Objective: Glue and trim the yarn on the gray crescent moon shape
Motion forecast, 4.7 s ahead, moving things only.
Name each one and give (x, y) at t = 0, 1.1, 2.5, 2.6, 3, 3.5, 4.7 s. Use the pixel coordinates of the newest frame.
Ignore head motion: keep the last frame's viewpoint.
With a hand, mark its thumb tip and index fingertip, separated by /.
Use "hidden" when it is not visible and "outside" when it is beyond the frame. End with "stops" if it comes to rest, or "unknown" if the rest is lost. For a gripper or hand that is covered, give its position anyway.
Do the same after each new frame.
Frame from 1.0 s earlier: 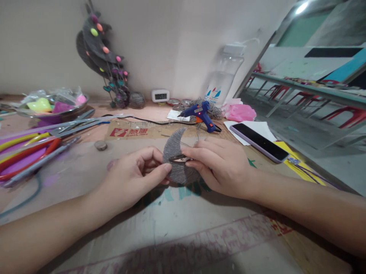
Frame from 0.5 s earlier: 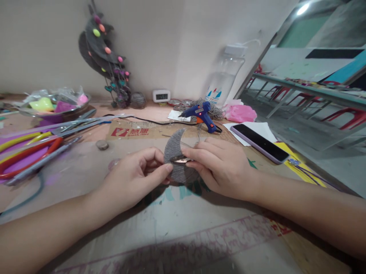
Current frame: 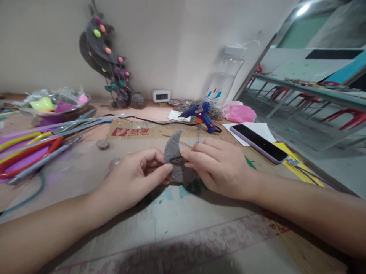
gray yarn-wrapped crescent moon: (174, 158) (174, 159) (178, 166) (180, 170) (180, 177) stops
small metal thread snips: (184, 161) (187, 159) (198, 148) (198, 153) (193, 151) (194, 148) (196, 149)
right hand: (191, 160)/(184, 157) (188, 161)/(187, 157) (186, 157)/(189, 154) (184, 155)/(191, 163) (180, 157)/(188, 167) (182, 155)/(196, 165) (181, 155)/(191, 164)

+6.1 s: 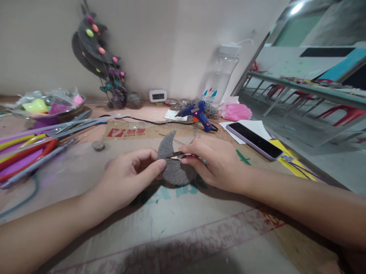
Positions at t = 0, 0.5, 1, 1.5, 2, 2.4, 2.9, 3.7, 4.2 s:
gray yarn-wrapped crescent moon: (170, 164) (171, 165) (167, 160) (160, 149) (159, 153) (161, 156) (159, 157) (168, 166) (172, 164)
small metal thread snips: (184, 156) (183, 159) (203, 138) (198, 143) (191, 146) (186, 145) (181, 146) (185, 138) (185, 136)
left hand: (165, 161)/(160, 175) (167, 162)/(161, 176) (163, 152)/(161, 165) (151, 138)/(154, 149) (157, 143)/(157, 144) (161, 152)/(156, 142) (161, 145)/(162, 155) (165, 149)/(155, 173) (168, 164)/(160, 176)
right hand: (184, 158)/(182, 155) (183, 160)/(180, 155) (189, 140)/(187, 133) (184, 146)/(190, 155) (179, 147)/(185, 154) (172, 153)/(167, 153) (167, 155)/(177, 160) (168, 146)/(176, 152) (170, 144)/(179, 151)

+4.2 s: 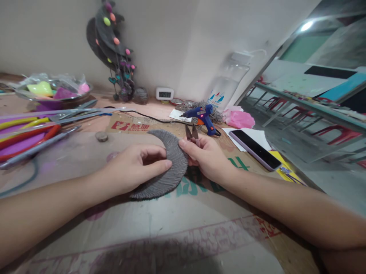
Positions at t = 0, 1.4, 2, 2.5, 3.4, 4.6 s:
gray yarn-wrapped crescent moon: (177, 163) (173, 154) (173, 157) (176, 159) (175, 164) (170, 131)
left hand: (172, 162)/(163, 173) (171, 152)/(163, 165) (170, 152)/(162, 166) (172, 161)/(165, 173) (174, 161)/(169, 170) (173, 151)/(162, 163)

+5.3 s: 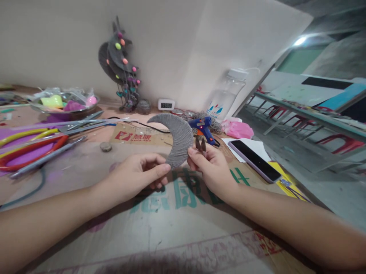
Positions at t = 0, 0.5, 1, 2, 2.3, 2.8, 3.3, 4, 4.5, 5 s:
gray yarn-wrapped crescent moon: (180, 134) (174, 137) (170, 136) (169, 138) (169, 137) (168, 137) (170, 138) stops
small metal thread snips: (201, 147) (192, 148) (187, 163) (184, 166) (184, 166) (182, 167) stops
left hand: (173, 166)/(167, 177) (173, 170)/(166, 178) (170, 170)/(162, 176) (168, 173)/(160, 176) (168, 173)/(161, 177) (167, 176)/(161, 177) (168, 177)/(162, 178) stops
right hand: (188, 148)/(194, 161) (188, 151)/(189, 153) (186, 168)/(181, 159) (186, 168)/(180, 161) (185, 169)/(180, 162) (184, 169)/(180, 163) (185, 169)/(182, 166) (185, 171)/(183, 165) (184, 172)/(183, 168) (183, 172)/(182, 169)

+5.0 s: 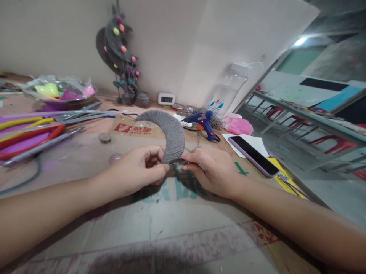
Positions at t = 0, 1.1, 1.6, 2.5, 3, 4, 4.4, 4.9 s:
gray yarn-wrapped crescent moon: (174, 132) (179, 136) (185, 136) (188, 132) (183, 139) (180, 139) (174, 140) (176, 132)
small metal thread snips: (185, 161) (197, 146) (202, 142) (204, 153) (199, 149) (195, 148) (190, 146) (188, 147)
left hand: (171, 170)/(162, 169) (174, 169)/(163, 170) (178, 177)/(172, 174) (173, 171)/(168, 177) (176, 174)/(169, 178) (177, 172)/(182, 152) (174, 166)/(177, 148) (172, 162)/(175, 148)
right hand: (185, 164)/(184, 161) (184, 149)/(190, 154) (189, 145)/(198, 158) (187, 154)/(193, 165) (183, 155)/(196, 169) (182, 154)/(185, 168) (182, 150)/(178, 159) (178, 150)/(174, 155)

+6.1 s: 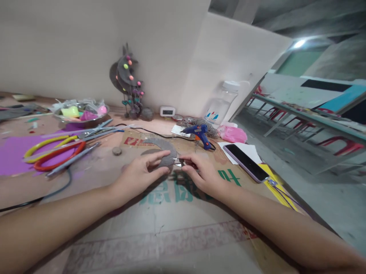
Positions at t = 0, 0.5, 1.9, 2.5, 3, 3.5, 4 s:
small metal thread snips: (181, 162) (180, 166) stops
right hand: (182, 165)/(177, 159) (179, 173)/(179, 162) (183, 170)/(179, 168) (182, 169)/(180, 165) (183, 169)/(179, 166) (184, 168)/(179, 168) (182, 170)/(179, 165)

